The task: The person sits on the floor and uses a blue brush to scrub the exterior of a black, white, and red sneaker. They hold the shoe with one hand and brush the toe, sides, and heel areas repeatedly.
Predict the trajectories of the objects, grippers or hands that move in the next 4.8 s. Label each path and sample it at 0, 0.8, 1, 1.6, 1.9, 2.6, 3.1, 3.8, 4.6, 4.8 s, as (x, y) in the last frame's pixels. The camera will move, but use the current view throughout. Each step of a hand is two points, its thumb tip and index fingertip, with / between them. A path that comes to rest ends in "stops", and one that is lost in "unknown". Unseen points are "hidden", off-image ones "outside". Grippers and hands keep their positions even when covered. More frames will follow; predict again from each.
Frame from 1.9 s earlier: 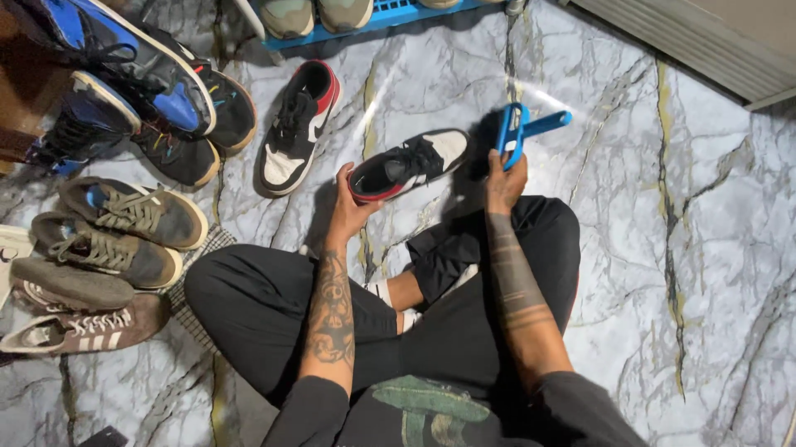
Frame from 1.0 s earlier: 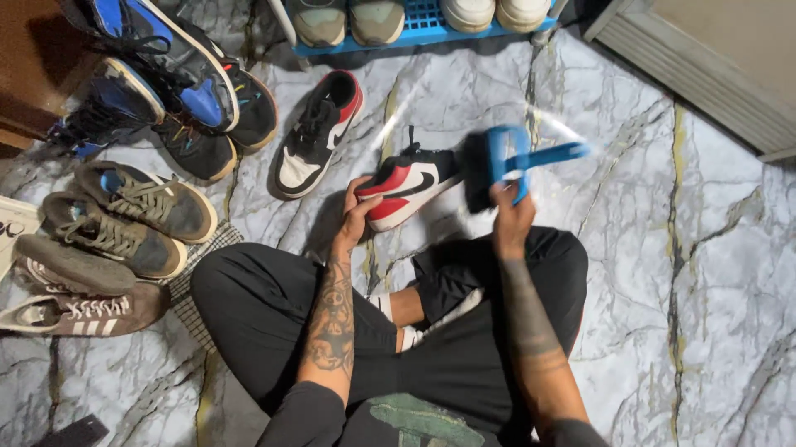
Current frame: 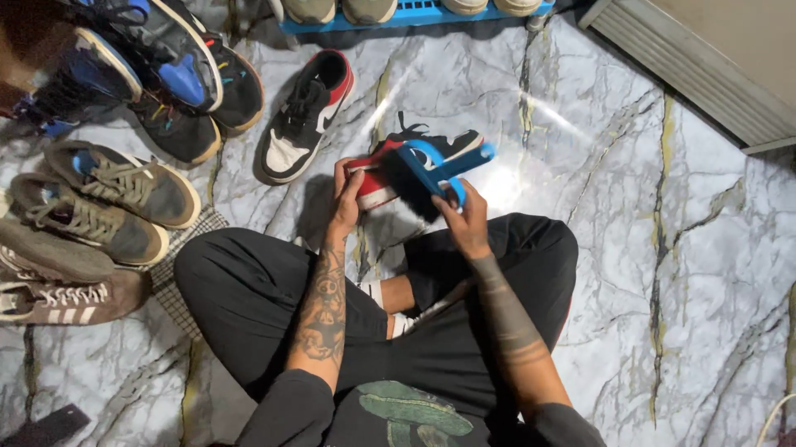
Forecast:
black, white and red sneaker: (400, 170) (401, 169) (407, 167) (403, 165) (414, 171) (420, 177) (401, 159) (410, 156) (417, 160) (407, 169)
blue brush with black bristles: (432, 175) (449, 169) (505, 140) (509, 151) (543, 148) (514, 153) (509, 143) (521, 138) (540, 143) (448, 164)
left hand: (363, 170)/(359, 160) (366, 169)/(360, 157) (364, 171)/(358, 159) (368, 168)/(356, 157) (380, 176)/(363, 161) (383, 183)/(368, 163) (369, 184)/(352, 169) (367, 187)/(361, 180) (374, 179)/(380, 184) (379, 183)/(384, 187)
right hand: (444, 191)/(452, 190) (457, 189)/(462, 192) (489, 161)/(493, 166) (491, 171)/(498, 184) (521, 158)/(526, 172) (500, 169)/(509, 179) (493, 165)/(500, 174) (504, 159)/(510, 169) (522, 162)/(528, 177) (457, 181)/(465, 183)

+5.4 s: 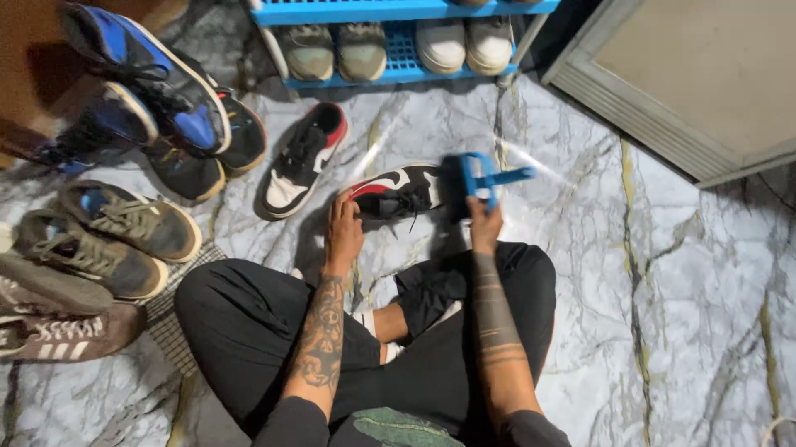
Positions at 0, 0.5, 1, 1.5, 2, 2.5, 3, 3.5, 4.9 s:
black, white and red sneaker: (402, 191) (397, 188) (394, 200) (387, 203) (385, 202) (385, 201) (387, 192) (386, 191) (399, 208)
blue brush with black bristles: (478, 183) (491, 180) (424, 199) (420, 196) (426, 188) (412, 195) (429, 185) (461, 181) (489, 187)
left hand: (359, 218)/(356, 214) (375, 222)/(343, 188) (371, 208)/(347, 192) (364, 204)/(353, 202) (353, 199)/(348, 199) (343, 197)/(342, 191) (356, 201)/(338, 203) (355, 200)/(336, 197) (372, 223)/(350, 192)
right hand: (467, 198)/(473, 203) (475, 197)/(481, 203) (434, 210)/(441, 210) (430, 213)/(442, 218) (431, 208)/(440, 215) (416, 215)/(428, 220) (430, 208)/(440, 216) (452, 198)/(462, 211) (498, 196)/(506, 207)

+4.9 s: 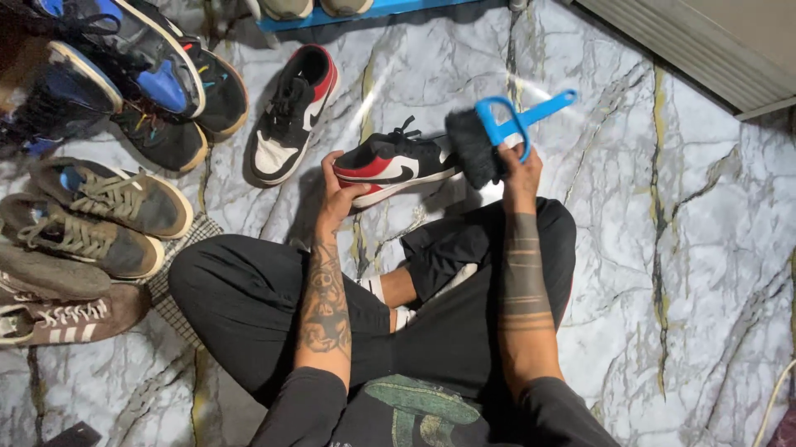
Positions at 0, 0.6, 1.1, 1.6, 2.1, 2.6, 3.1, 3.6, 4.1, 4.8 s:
black, white and red sneaker: (400, 165) (399, 169) (399, 153) (406, 155) (404, 139) (404, 143) (406, 142) (406, 144) (404, 150) (399, 149)
blue brush with black bristles: (500, 133) (466, 140) (481, 122) (509, 118) (521, 120) (499, 124) (504, 123) (513, 121) (492, 126) (465, 127)
left hand: (372, 184)/(345, 151) (374, 190)/(347, 151) (370, 170)/(340, 144) (374, 169)/(350, 142) (357, 161)/(353, 156) stops
right hand: (511, 143)/(520, 155) (478, 153)/(488, 164) (474, 152)/(480, 156) (487, 140)/(491, 151) (501, 138)/(505, 150) (486, 150)/(490, 161) (486, 144)/(493, 158) (491, 144)/(500, 153) (481, 150)/(488, 160) (470, 148)/(473, 154)

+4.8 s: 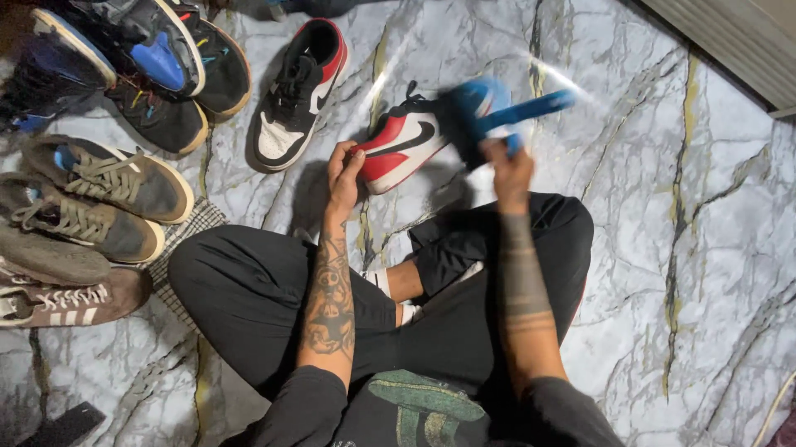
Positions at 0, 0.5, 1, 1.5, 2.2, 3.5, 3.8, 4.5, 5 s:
black, white and red sneaker: (410, 142) (413, 136) (416, 131) (419, 136) (414, 152) (407, 141) (419, 136) (347, 153) (334, 171)
blue brush with black bristles: (483, 122) (506, 117) (531, 111) (539, 106) (445, 146) (567, 132) (503, 140) (484, 148) (455, 146)
left hand: (361, 152)/(359, 148) (360, 151)/(361, 149) (358, 149)/(357, 145) (359, 150)/(360, 143) (363, 153)/(361, 146) (378, 119)/(361, 118) (389, 122)/(385, 117) (294, 159)/(295, 145) (279, 167)/(280, 151)
right hand: (487, 145)/(490, 152) (493, 142)/(500, 152) (511, 132)/(518, 145) (517, 128)/(524, 140) (455, 165)/(466, 167) (542, 157)/(548, 170) (498, 169)/(507, 178) (462, 164)/(470, 180) (446, 161)/(456, 176)

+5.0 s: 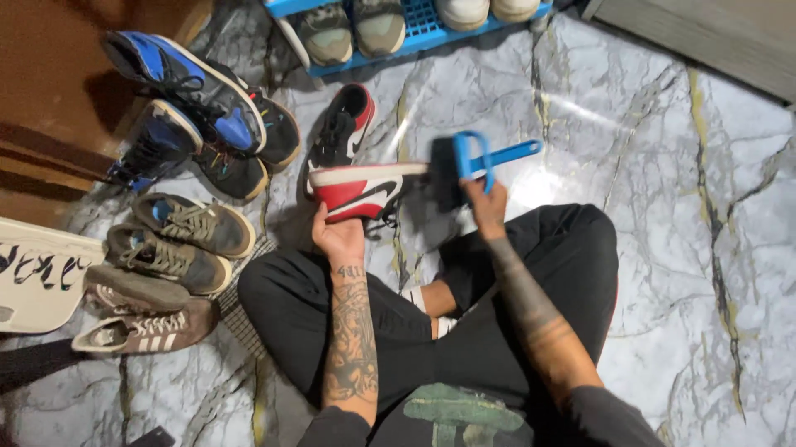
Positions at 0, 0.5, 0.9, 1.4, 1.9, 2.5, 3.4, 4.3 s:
black, white and red sneaker: (367, 192) (357, 179) (373, 173) (381, 177) (383, 175) (389, 185) (393, 201) (410, 187)
blue brush with black bristles: (470, 165) (440, 176) (506, 163) (491, 167) (502, 165) (476, 176) (448, 182) (441, 187)
left hand: (323, 192)/(323, 181) (327, 191)/(326, 180) (329, 191)/(329, 174) (338, 192)/(330, 173) (348, 189)/(341, 169) (367, 191)/(339, 157) (357, 175)/(352, 161) (379, 187)/(370, 178)
right hand: (463, 180)/(474, 191) (432, 196)/(445, 203) (486, 180)/(496, 188) (476, 184)/(485, 192) (489, 181)/(500, 191) (479, 196)/(498, 196) (458, 201)/(474, 201) (454, 203)/(464, 208)

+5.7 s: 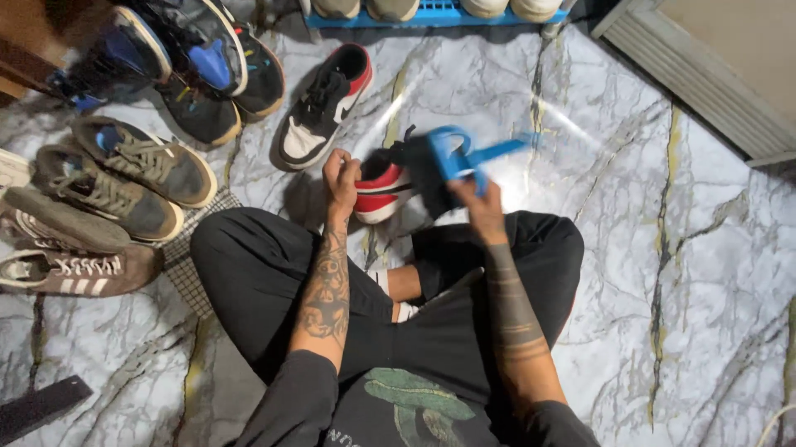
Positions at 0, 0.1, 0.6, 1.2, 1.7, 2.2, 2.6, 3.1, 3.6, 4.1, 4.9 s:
black, white and red sneaker: (392, 181) (399, 178) (421, 180) (410, 177) (410, 179) (383, 169) (372, 154) (378, 159) (370, 158) (375, 167) (377, 153)
blue brush with black bristles: (454, 163) (457, 156) (518, 149) (522, 147) (477, 165) (477, 162) (466, 165) (447, 167) (440, 169) (438, 168) (479, 171)
left hand: (357, 162)/(352, 166) (356, 161)/(351, 166) (385, 169)/(371, 180) (373, 189)/(349, 189) (360, 182)/(355, 138) (333, 183)/(320, 135) (325, 179)/(309, 136) (344, 159)/(342, 148) (338, 164)/(329, 153) (359, 166)/(359, 161) (328, 168)/(315, 154)
right hand: (462, 179)/(473, 191) (460, 176)/(471, 185) (504, 169)/(512, 177) (502, 165)/(511, 176) (470, 177)/(471, 186) (466, 183)/(470, 186) (462, 182)/(465, 187) (443, 186)/(450, 190) (436, 188)/(437, 190) (436, 185)/(443, 190) (470, 184)/(474, 196)

